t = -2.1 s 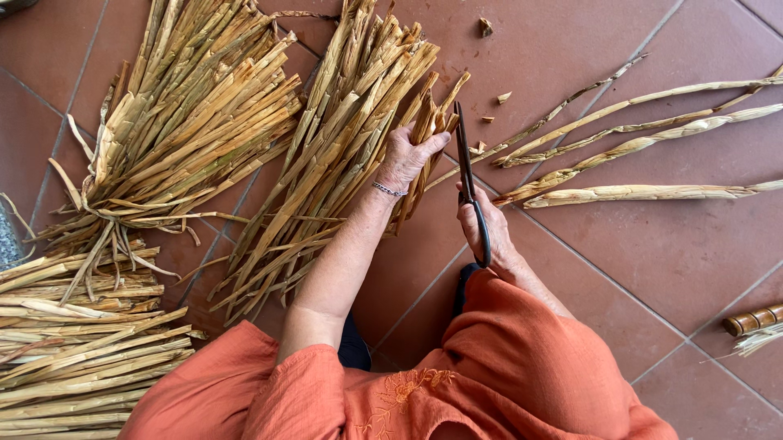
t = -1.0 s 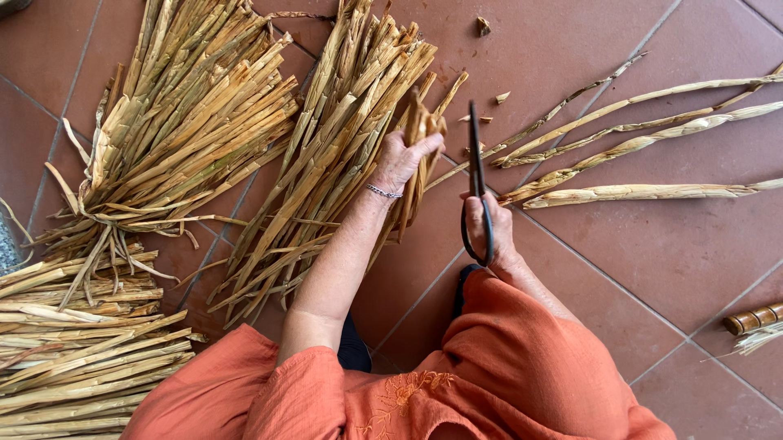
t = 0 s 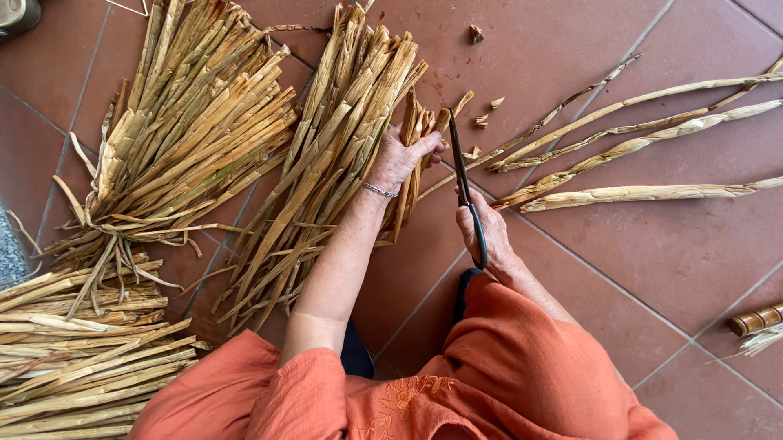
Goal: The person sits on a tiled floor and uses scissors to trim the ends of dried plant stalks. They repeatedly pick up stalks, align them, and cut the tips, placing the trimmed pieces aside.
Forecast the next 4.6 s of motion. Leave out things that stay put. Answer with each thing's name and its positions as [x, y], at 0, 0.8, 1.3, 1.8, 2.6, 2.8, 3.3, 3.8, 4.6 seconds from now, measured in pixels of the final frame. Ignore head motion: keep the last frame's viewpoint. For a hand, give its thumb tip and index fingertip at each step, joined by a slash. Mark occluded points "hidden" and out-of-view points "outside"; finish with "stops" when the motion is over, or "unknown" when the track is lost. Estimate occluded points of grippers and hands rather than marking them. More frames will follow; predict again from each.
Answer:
black metal scissors: [464, 189] [461, 187] [460, 191] [460, 194] [496, 183] [476, 191] [480, 181] [480, 178] [512, 178]
small bunch of dried stalks: [412, 153] [412, 152] [411, 155] [415, 158] [399, 134] [425, 116] [423, 138] [428, 144] [437, 148]
long thin dried stalk: [526, 132] [526, 132] [526, 132] [526, 132] [512, 120] [505, 115] [516, 125] [517, 127] [522, 129]
left hand: [437, 136]/[437, 135] [437, 146]/[437, 138] [436, 150]/[435, 142] [437, 150]/[438, 142] [423, 119]/[416, 115] [441, 114]/[429, 108] [447, 132]/[440, 133] [453, 144]/[447, 143] [461, 147]/[455, 138]
right hand: [459, 208]/[462, 186] [455, 212]/[459, 186] [453, 216]/[460, 191] [453, 217]/[456, 200] [489, 192]/[477, 194] [474, 198]/[465, 205] [475, 192]/[473, 183] [474, 193]/[474, 180] [507, 190]/[494, 184]

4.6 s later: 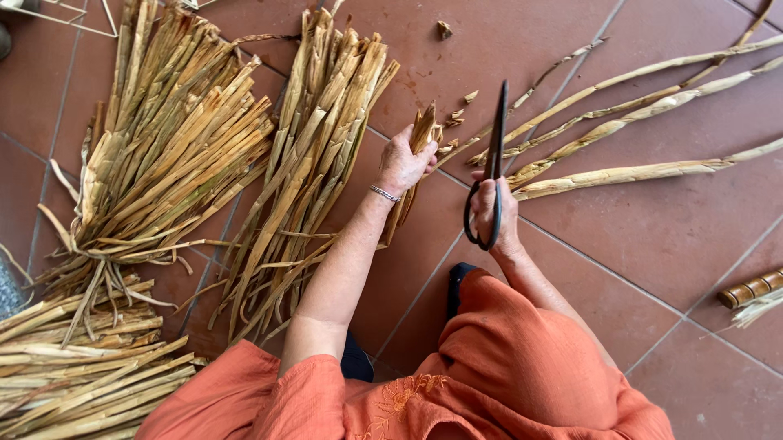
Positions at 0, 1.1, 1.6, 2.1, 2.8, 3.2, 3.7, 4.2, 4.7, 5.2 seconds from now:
black metal scissors: [492, 171] [521, 151] [517, 145] [508, 140] [436, 162] [419, 180] stops
small bunch of dried stalks: [416, 149] [407, 153] [400, 156] [391, 162] [367, 178] [392, 183] [313, 223] [365, 204] [346, 187] [345, 216]
long thin dried stalk: [495, 122] [480, 102] [471, 99] [460, 108] [422, 91] [473, 123] [463, 119] [449, 228] [435, 178] [377, 200]
left hand: [439, 146]/[433, 138] [418, 153]/[409, 154] [415, 154]/[407, 149] [411, 160]/[405, 153] [385, 167]/[382, 159] [402, 186]/[398, 173] [322, 197]/[317, 194] [355, 166]/[365, 158] [359, 166]/[359, 157] [355, 167]/[348, 150]
right hand: [487, 184]/[475, 179] [526, 151]/[499, 163] [525, 150]/[495, 153] [514, 138]/[492, 152] [434, 197]/[448, 161] [431, 156]/[428, 155] [554, 98]/[533, 101] [442, 232]/[437, 230] [461, 195]/[436, 185] [297, 186]/[251, 121]

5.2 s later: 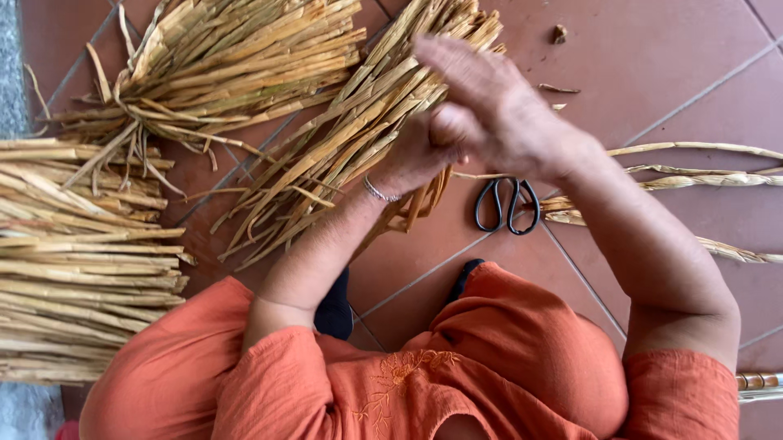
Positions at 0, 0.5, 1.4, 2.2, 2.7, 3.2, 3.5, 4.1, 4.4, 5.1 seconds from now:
black metal scissors: [507, 196] [507, 196] [507, 196] [507, 196] [507, 196] [507, 196] [507, 196] [507, 196] [507, 196] [594, 168]
small bunch of dried stalks: [428, 177] [373, 90] [382, 48] [523, 62] [779, 182] [704, 243] [738, 250] outside outside outside
loose pile of dried stalks: [355, 122] [355, 122] [355, 122] [355, 122] [355, 122] [355, 122] [355, 122] [355, 122] [355, 122] [443, 95]
right hand: [440, 127]/[430, 36] [353, 151]/[337, 91] [560, 110]/[576, 97] [564, 203]/[570, 137] unknown

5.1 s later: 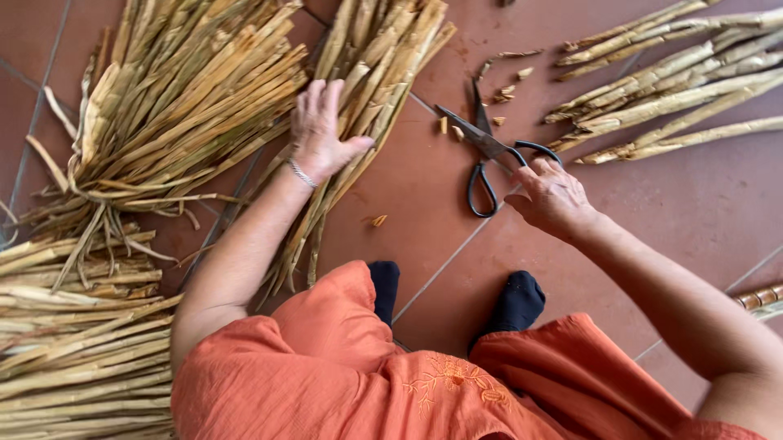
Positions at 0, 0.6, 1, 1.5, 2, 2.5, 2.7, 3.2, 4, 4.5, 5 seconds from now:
black metal scissors: [493, 149] [479, 145] [491, 145] [452, 188] [431, 187] [433, 191] [440, 193] [432, 192] [448, 195] [485, 194] [459, 190]
loose pile of dried stalks: [352, 116] [326, 114] [334, 150] [362, 164] [327, 153] stops
small bunch of dried stalks: hidden hidden hidden hidden [414, 151] [416, 149] [423, 159] [426, 148] [425, 148] [440, 141] [434, 164]
left hand: [368, 140]/[340, 77] [320, 164]/[305, 107] [338, 201]/[321, 152] [388, 79]/[387, 81] [425, 139]/[429, 131] [419, 137]/[425, 133] [419, 133]/[421, 124] [428, 141]/[431, 140] [428, 130]/[435, 133] [452, 149]/[445, 142] [455, 143]/[456, 131]
right hand: [513, 205]/[518, 178] [492, 181]/[506, 159] [493, 158]/[499, 147] [469, 203]/[456, 189] [444, 206]/[437, 181] [443, 210]/[437, 187] [451, 211]/[444, 184] [433, 212]/[442, 185] [449, 209]/[455, 196] [487, 202]/[478, 195] [458, 207]/[467, 185]

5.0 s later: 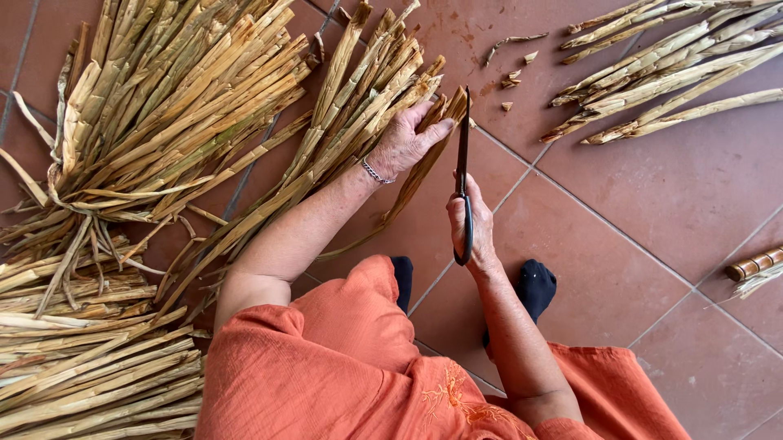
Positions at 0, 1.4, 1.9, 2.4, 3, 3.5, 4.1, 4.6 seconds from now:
black metal scissors: [462, 178] [460, 179] [442, 176] [497, 137] [497, 131] [443, 165] [431, 164] [480, 159]
small bunch of dried stalks: [428, 149] [396, 120] [400, 124] [419, 138] [414, 141] [384, 118] [389, 121] [395, 102]
left hand: [451, 126]/[452, 114] [407, 109]/[396, 96] [424, 126]/[415, 118] [437, 150]/[443, 137] [441, 156]/[439, 139] [409, 107]/[408, 102] [412, 120]/[415, 116] [411, 109]/[401, 99]
right hand: [455, 195]/[463, 170] [450, 193]/[450, 180] [438, 189]/[435, 172] [449, 155]/[476, 125] [451, 148]/[480, 122] [434, 182]/[434, 160] [420, 189]/[430, 166] [468, 172]/[462, 161]

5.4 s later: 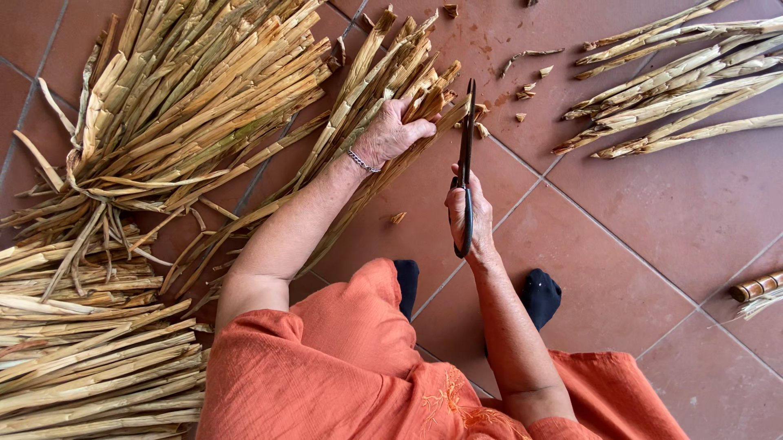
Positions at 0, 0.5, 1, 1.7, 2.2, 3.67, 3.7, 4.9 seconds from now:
black metal scissors: [465, 171] [458, 172] [484, 171] [456, 172] [456, 169] [484, 183] [483, 183] [463, 177]
small bunch of dried stalks: [414, 116] [417, 123] [391, 93] [394, 104] [402, 123] [432, 121] stops
left hand: [433, 128]/[437, 113] [442, 128]/[445, 117] [412, 93]/[400, 88] [408, 104]/[398, 106] [425, 127]/[424, 115] [445, 126]/[437, 124] [445, 126]/[437, 123] [450, 127]/[451, 115]
right hand: [455, 187]/[459, 166] [446, 189]/[459, 174] [473, 180]/[468, 177] [447, 186]/[450, 174] [445, 183]/[455, 162] [476, 190]/[475, 183] [475, 190]/[474, 182] [454, 194]/[459, 173]

